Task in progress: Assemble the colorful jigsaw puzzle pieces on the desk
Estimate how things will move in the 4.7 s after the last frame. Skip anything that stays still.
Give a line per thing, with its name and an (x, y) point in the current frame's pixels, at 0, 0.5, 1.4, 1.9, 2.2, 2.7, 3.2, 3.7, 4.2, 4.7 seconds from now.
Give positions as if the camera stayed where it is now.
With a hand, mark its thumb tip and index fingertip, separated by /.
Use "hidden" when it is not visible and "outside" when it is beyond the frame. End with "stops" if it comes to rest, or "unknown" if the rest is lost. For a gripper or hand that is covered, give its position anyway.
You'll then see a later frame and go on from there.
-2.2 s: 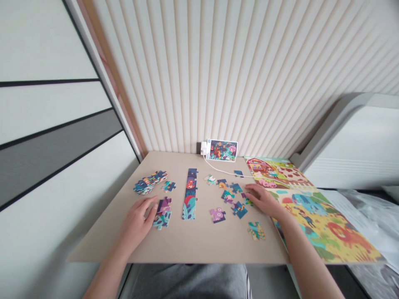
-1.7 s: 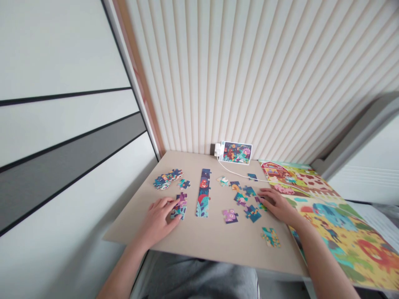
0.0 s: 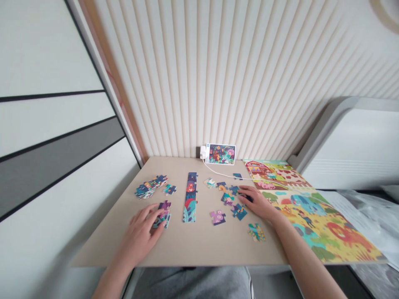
purple puzzle piece with dark edge: (165, 208) (165, 208) (165, 208) (165, 208) (165, 208) (165, 208) (164, 206) (166, 201) (167, 191) (184, 211)
left hand: (162, 221)/(164, 211) (153, 205)/(155, 193) (143, 186)/(141, 177) (148, 191)/(147, 179) (149, 193)/(147, 178) (162, 204)/(168, 193) (164, 217)/(168, 202) (166, 209)/(168, 196) (164, 197)/(168, 187) (179, 215)/(181, 203)

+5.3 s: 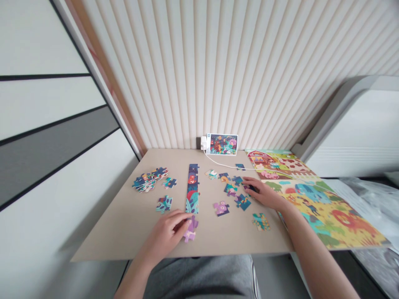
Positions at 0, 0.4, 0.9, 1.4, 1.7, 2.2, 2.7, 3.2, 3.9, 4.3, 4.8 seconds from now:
left hand: (189, 222)/(194, 218) (191, 222)/(195, 224) (191, 223)/(196, 222) (191, 224)/(193, 226) (191, 223)/(192, 227) (190, 223)/(189, 228) (190, 223)/(189, 230) (189, 219)/(194, 209) (188, 220)/(194, 213) (182, 219)/(187, 218) (186, 221)/(189, 220)
right hand: (247, 191)/(241, 184) (247, 191)/(241, 185) (247, 191)/(241, 184) (248, 187)/(243, 186) (236, 204)/(231, 191) (240, 200)/(235, 195) (237, 197)/(234, 192) (235, 198)/(234, 198) (231, 215)/(225, 201) stops

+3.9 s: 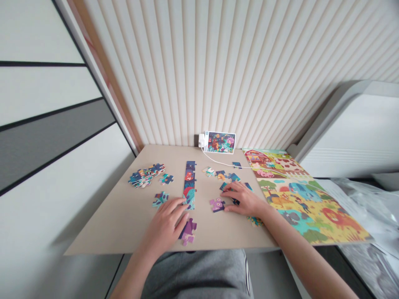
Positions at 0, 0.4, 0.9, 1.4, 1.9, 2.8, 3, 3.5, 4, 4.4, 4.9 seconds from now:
purple puzzle piece with dark edge: (188, 230) (188, 230) (188, 230) (190, 230) (193, 227) (192, 226) (192, 226) (193, 226) (193, 227) (192, 227) (208, 227)
left hand: (185, 215)/(190, 208) (179, 214)/(184, 213) (182, 216)/(186, 215) (188, 223)/(191, 222) (190, 221)/(195, 203) (189, 220)/(195, 205) (191, 225)/(194, 218) (195, 243)/(197, 218) (196, 246)/(195, 223) (196, 246)/(195, 222) (212, 243)/(211, 223)
right hand: (227, 210)/(222, 197) (227, 210)/(221, 199) (227, 208)/(221, 200) (227, 207)/(221, 199) (227, 206)/(222, 200) (228, 207)/(223, 200) (228, 208)/(222, 200) (247, 183)/(243, 183) (215, 232)/(209, 225) (217, 230)/(211, 217) (229, 240)/(221, 229)

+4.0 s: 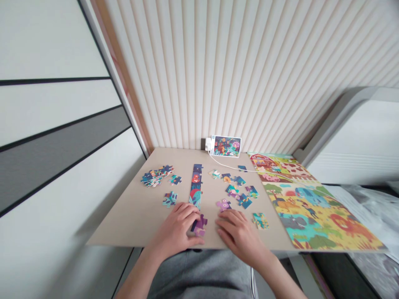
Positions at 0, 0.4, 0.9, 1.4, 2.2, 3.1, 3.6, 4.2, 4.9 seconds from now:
purple puzzle piece with dark edge: (199, 225) (199, 226) (214, 226) (225, 225) (224, 230) stops
green and navy puzzle piece: (252, 192) (252, 192) (252, 192) (252, 192) (252, 192) (252, 190) (255, 182) stops
left hand: (203, 244)/(202, 221) (203, 244)/(201, 220) (218, 242)/(217, 222) (234, 239)/(232, 212) (222, 224)/(230, 209) (219, 222)/(231, 216) stops
right hand: (221, 231)/(215, 224) (223, 229)/(217, 217) (234, 239)/(227, 228) (265, 242)/(258, 234) (266, 182)/(261, 173) (255, 197)/(250, 184) (255, 189)/(253, 179) (259, 182)/(254, 180) (246, 191)/(240, 186)

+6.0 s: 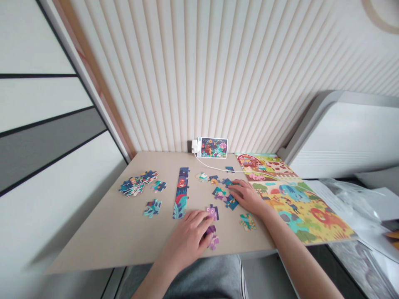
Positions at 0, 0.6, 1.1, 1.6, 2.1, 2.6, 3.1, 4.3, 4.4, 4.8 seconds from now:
teal leaf-pattern puzzle piece: (152, 208) (152, 208) (152, 208) (153, 213) (168, 218) (195, 208) (189, 208) (188, 212) (188, 212) (192, 215)
left hand: (210, 233)/(218, 220) (215, 238)/(218, 219) (156, 220)/(155, 198) (152, 220)/(154, 205) (164, 227)/(169, 207) (179, 215)/(184, 198) (177, 216)/(183, 205) (179, 217)/(187, 211) stops
right hand: (233, 193)/(228, 188) (233, 193)/(228, 188) (233, 193)/(229, 188) (234, 198)/(227, 193) (218, 226)/(209, 219) (199, 208)/(195, 198) (195, 204)/(197, 206) (188, 208)/(203, 210) (187, 209)/(202, 211) (215, 201)/(222, 212)

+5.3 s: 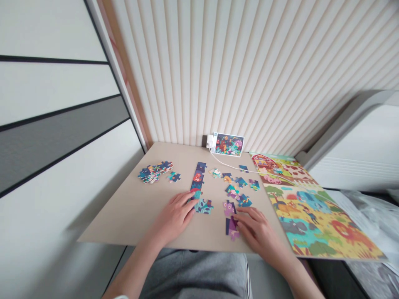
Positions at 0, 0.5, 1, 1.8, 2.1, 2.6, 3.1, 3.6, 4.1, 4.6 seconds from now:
purple puzzle piece with dark edge: (232, 228) (232, 228) (232, 229) (233, 224) (237, 220) (240, 219) (234, 219) stops
pink puzzle piece with cartoon eyes: (229, 208) (229, 208) (229, 208) (230, 204) (233, 202) stops
right hand: (243, 225)/(234, 219) (242, 224)/(234, 218) (241, 226)/(234, 219) (237, 234)/(230, 218) (240, 230)/(234, 217) (245, 230)/(240, 218) (245, 228)/(233, 222) (255, 182)/(250, 180) (243, 188)/(242, 179) (241, 188)/(239, 179)

